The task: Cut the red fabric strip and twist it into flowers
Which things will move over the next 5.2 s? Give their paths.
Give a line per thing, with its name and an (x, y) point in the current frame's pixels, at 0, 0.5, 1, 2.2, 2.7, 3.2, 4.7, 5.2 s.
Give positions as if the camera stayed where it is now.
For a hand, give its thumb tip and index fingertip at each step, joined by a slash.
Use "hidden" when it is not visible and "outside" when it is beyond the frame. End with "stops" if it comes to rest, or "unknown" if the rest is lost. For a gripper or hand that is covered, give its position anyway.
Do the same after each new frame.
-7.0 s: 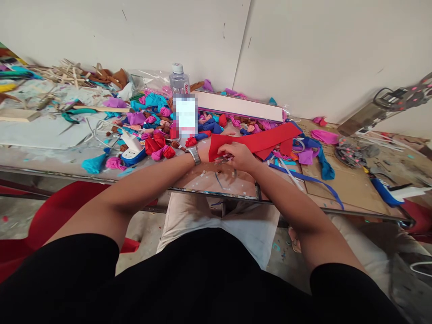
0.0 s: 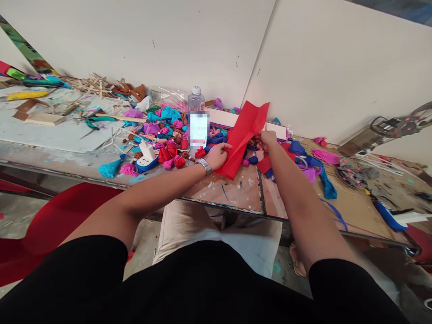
wide red fabric sheet: (244, 135) (246, 137) (248, 145) (249, 147) stops
left hand: (225, 154)/(231, 149) (234, 162)/(235, 149) (234, 158)/(237, 151) (239, 159)/(239, 152) (242, 161)/(241, 154) (243, 169)/(242, 161) stops
right hand: (256, 128)/(255, 135) (249, 143)/(243, 137) (266, 145)/(261, 150) (242, 190)/(234, 195) (241, 194)/(230, 195) (246, 191)/(237, 194) stops

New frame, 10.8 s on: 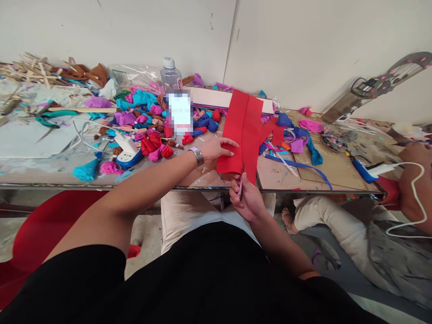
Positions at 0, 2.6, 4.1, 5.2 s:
wide red fabric sheet: (242, 134) hidden (242, 121) (244, 123)
pink-handled scissors: (242, 184) (236, 163) (245, 171) (246, 172)
right hand: (242, 172)/(237, 179) (230, 162)/(228, 155) (249, 163)/(236, 167) (245, 159)/(241, 169)

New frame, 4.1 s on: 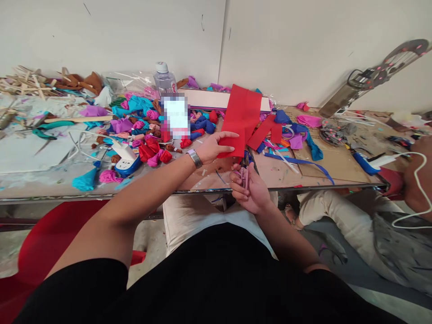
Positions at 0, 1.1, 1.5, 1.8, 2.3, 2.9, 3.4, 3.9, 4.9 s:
wide red fabric sheet: (240, 121) (241, 123) (241, 124) (241, 124) (241, 124) (240, 127) (239, 128) stops
left hand: (236, 151)/(239, 137) (239, 155)/(239, 143) (239, 155)/(240, 144) (239, 155)/(239, 144) (236, 145)/(238, 143) (239, 147)/(238, 149) (239, 148)/(239, 150) (235, 141)/(238, 142) (236, 141)/(237, 150)
right hand: (249, 164)/(236, 168) (244, 159)/(241, 170) (246, 159)/(242, 171) (246, 161)/(243, 172) (245, 161)/(242, 172) (250, 160)/(243, 171) (250, 161)/(244, 174) stops

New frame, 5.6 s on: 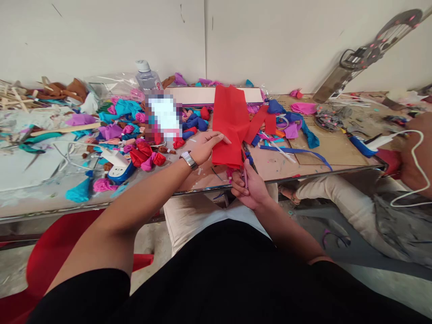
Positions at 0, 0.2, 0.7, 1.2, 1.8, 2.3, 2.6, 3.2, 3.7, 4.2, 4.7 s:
wide red fabric sheet: (229, 126) (230, 127) (230, 129) (231, 131) (230, 136) (231, 138) (230, 139) stops
left hand: (225, 134)/(229, 144) (228, 137)/(230, 148) (231, 141)/(231, 151) (224, 131)/(228, 137) (226, 145)/(229, 148) (226, 145)/(229, 147) (225, 141)/(228, 143) stops
right hand: (245, 158)/(244, 182) (246, 155)/(245, 180) (245, 149)/(237, 168) (244, 156)/(239, 173) (246, 154)/(241, 171) (246, 154)/(243, 173) (244, 154)/(240, 173) (246, 153)/(235, 169) (245, 154)/(235, 172) (244, 154)/(238, 174) (245, 151)/(239, 169)

